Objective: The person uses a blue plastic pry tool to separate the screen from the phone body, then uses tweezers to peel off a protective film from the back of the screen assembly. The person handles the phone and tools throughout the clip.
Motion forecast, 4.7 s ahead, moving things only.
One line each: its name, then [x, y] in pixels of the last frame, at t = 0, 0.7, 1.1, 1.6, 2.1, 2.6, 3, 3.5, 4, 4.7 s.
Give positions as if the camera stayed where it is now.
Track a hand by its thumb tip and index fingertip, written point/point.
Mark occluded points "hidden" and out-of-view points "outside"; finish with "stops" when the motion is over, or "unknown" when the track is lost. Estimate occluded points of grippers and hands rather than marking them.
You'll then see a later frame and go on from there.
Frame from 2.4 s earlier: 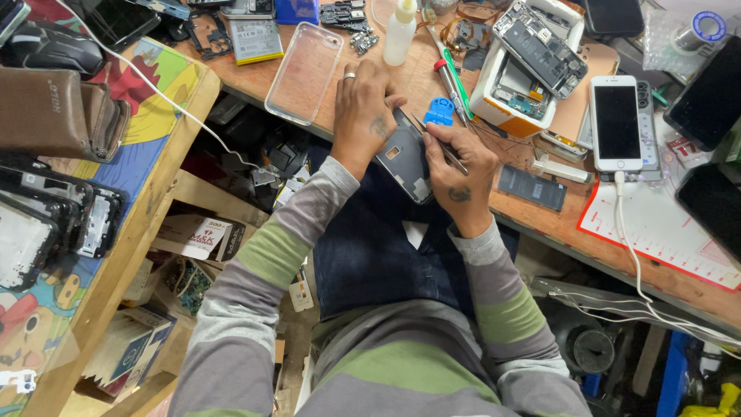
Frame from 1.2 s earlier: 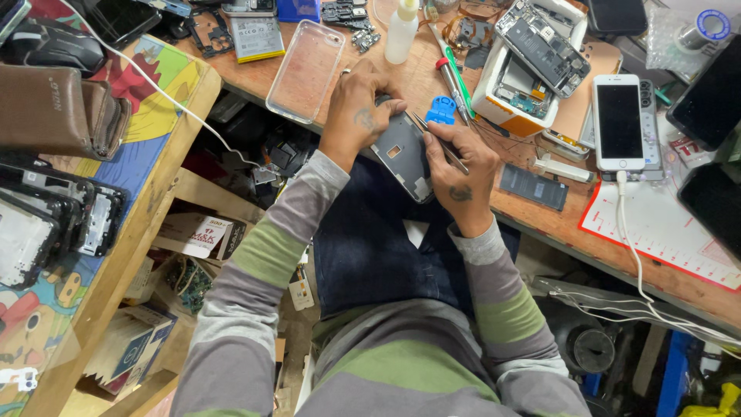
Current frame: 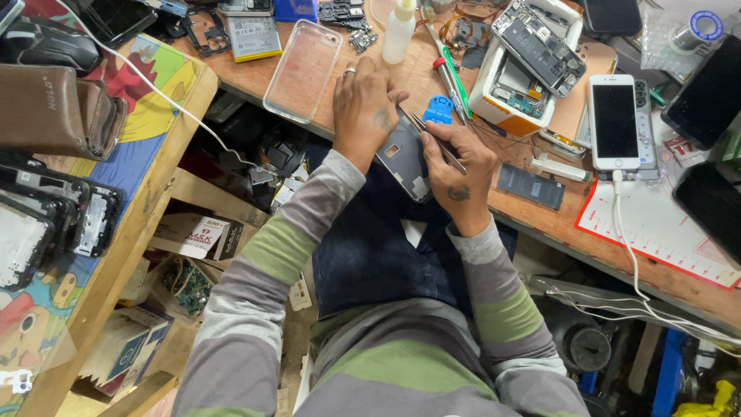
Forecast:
left hand: [407, 92]/[389, 95] [408, 88]/[388, 93] [395, 76]/[387, 79] [404, 91]/[391, 94] [392, 96]/[387, 88] [384, 82]/[385, 78] [393, 96]/[384, 93] [382, 85]/[377, 74] [399, 125]/[375, 70] [401, 127]/[382, 88]
right hand: [426, 135]/[431, 123] [427, 135]/[432, 124] [426, 136]/[431, 124] [427, 135]/[433, 124] [427, 137]/[434, 125] [427, 138]/[433, 127] [426, 139]/[431, 127] [427, 139]/[434, 127] [418, 118]/[421, 107] [420, 122]/[425, 113]

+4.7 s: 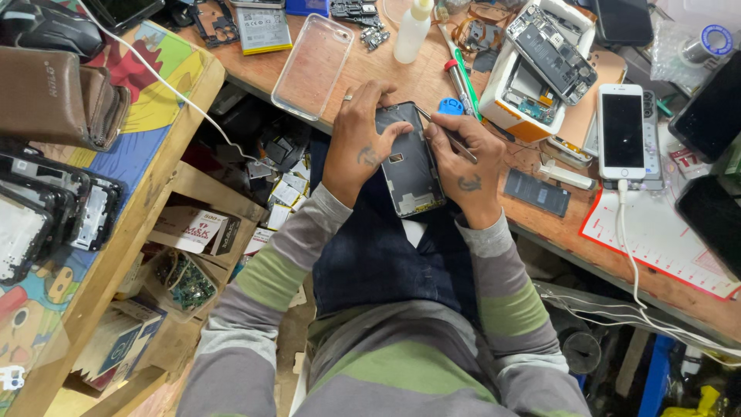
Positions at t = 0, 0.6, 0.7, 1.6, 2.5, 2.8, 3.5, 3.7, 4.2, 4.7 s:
dark grey phone screen assembly: [410, 159] [408, 158] [410, 159] [405, 165] [404, 166] [408, 161] [391, 138] stops
metal tweezers: [446, 134] [441, 132] [451, 128] [450, 139] [453, 139] [450, 140] [458, 155] stops
left hand: [410, 129]/[393, 89] [408, 128]/[392, 91] [409, 128]/[393, 93] [410, 133]/[400, 101] [408, 132]/[393, 103] [426, 157]/[387, 107] [411, 158]/[398, 112] stops
right hand: [431, 126]/[435, 116] [426, 125]/[430, 115] [433, 122]/[433, 111] [431, 135]/[435, 124] [436, 131]/[439, 122] [435, 131]/[439, 123] [445, 144]/[447, 138] [444, 146]/[445, 138] [439, 141]/[440, 135] [440, 140]/[441, 135]

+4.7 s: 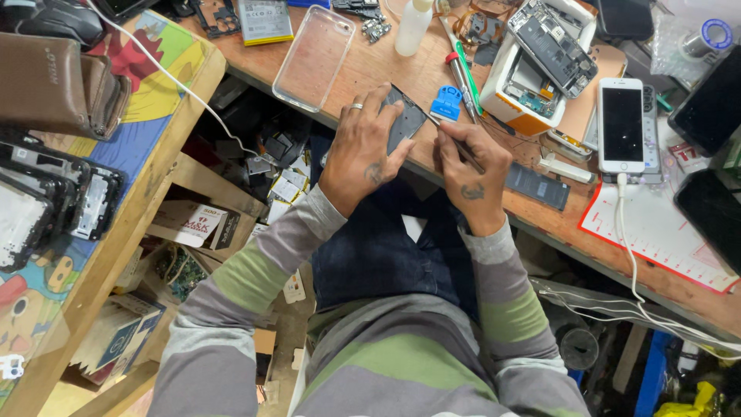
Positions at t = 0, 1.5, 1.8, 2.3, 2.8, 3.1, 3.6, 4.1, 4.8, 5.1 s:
dark grey phone screen assembly: [394, 129] [395, 127] [397, 151] [408, 156] [410, 158] [383, 124] [395, 64] [373, 120] [385, 132] [399, 150]
metal tweezers: [456, 144] [455, 138] [444, 152] [447, 152] [456, 177] [469, 165] [478, 165] [447, 164] [439, 155] [429, 147]
left hand: [410, 145]/[400, 106] [410, 141]/[399, 102] [417, 139]/[391, 107] [416, 134]/[397, 102] [412, 129]/[380, 100] [403, 85]/[380, 64] [408, 54]/[389, 46] [356, 119]/[330, 107] [364, 144]/[331, 115] [361, 166]/[347, 161]
right hand: [442, 132]/[444, 126] [442, 129]/[441, 121] [435, 139]/[439, 132] [438, 141]/[439, 131] [438, 161]/[442, 146] [456, 156]/[455, 140] [468, 159]/[468, 144] [435, 158]/[439, 141] [424, 152]/[427, 133] [414, 146]/[416, 125]

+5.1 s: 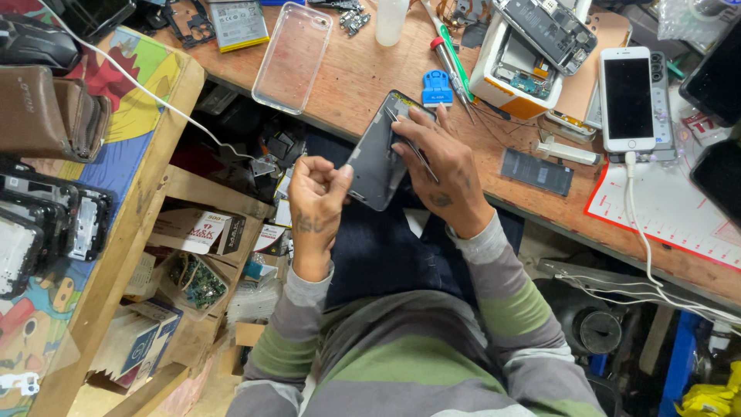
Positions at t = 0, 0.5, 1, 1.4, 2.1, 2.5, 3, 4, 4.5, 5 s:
dark grey phone screen assembly: [384, 151] [352, 123] [355, 121] [356, 146] [363, 145] [362, 144] [365, 143] [364, 150] [360, 153] [355, 160]
metal tweezers: [413, 146] [458, 152] [453, 176] [448, 175] [435, 175] [449, 172] [436, 177] stops
left hand: [350, 169]/[335, 164] [373, 166]/[359, 158] [394, 143]/[385, 137] [406, 144]/[399, 146] [413, 149]/[404, 150] [409, 155]/[404, 150] [412, 155]/[405, 149] [410, 159]/[409, 150] [408, 152]/[406, 154] [402, 152]/[397, 146]
right hand: [398, 147]/[397, 125] [442, 147]/[445, 128] [442, 160]/[441, 151] [435, 162]/[435, 152] [426, 165]/[424, 150] [433, 160]/[432, 148] [428, 169]/[424, 154] [434, 160]/[430, 149] stops

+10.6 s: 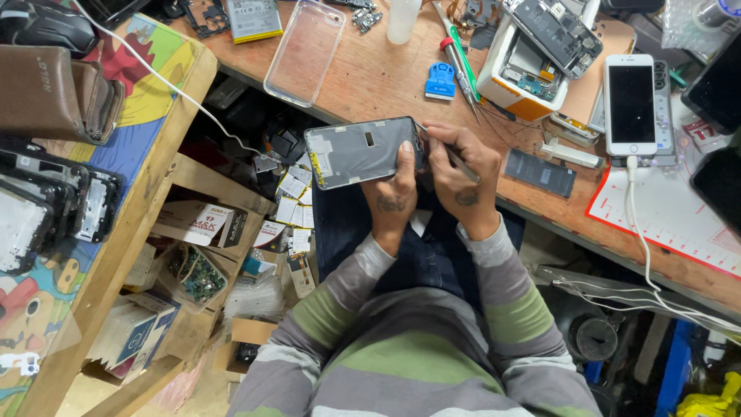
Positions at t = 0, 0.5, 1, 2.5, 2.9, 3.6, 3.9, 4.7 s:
dark grey phone screen assembly: [361, 152] [362, 145] [368, 125] [364, 124] [364, 124] [369, 123] [372, 121] [378, 116]
metal tweezers: [448, 152] [461, 139] [459, 171] [467, 150] [465, 149] [466, 161] [462, 173] [459, 184]
left hand: [406, 145]/[406, 139] [404, 146]/[409, 146] [392, 135]/[394, 138] [404, 131]/[402, 128] [402, 132]/[400, 129] [404, 135]/[403, 134] [402, 134]/[399, 142] [370, 128]/[355, 127]
right hand: [435, 137]/[432, 128] [442, 135]/[436, 123] [447, 155]/[448, 145] [451, 139]/[446, 132] [446, 142]/[441, 132] [449, 149]/[445, 138] [448, 159]/[449, 150] [448, 165]/[449, 158]

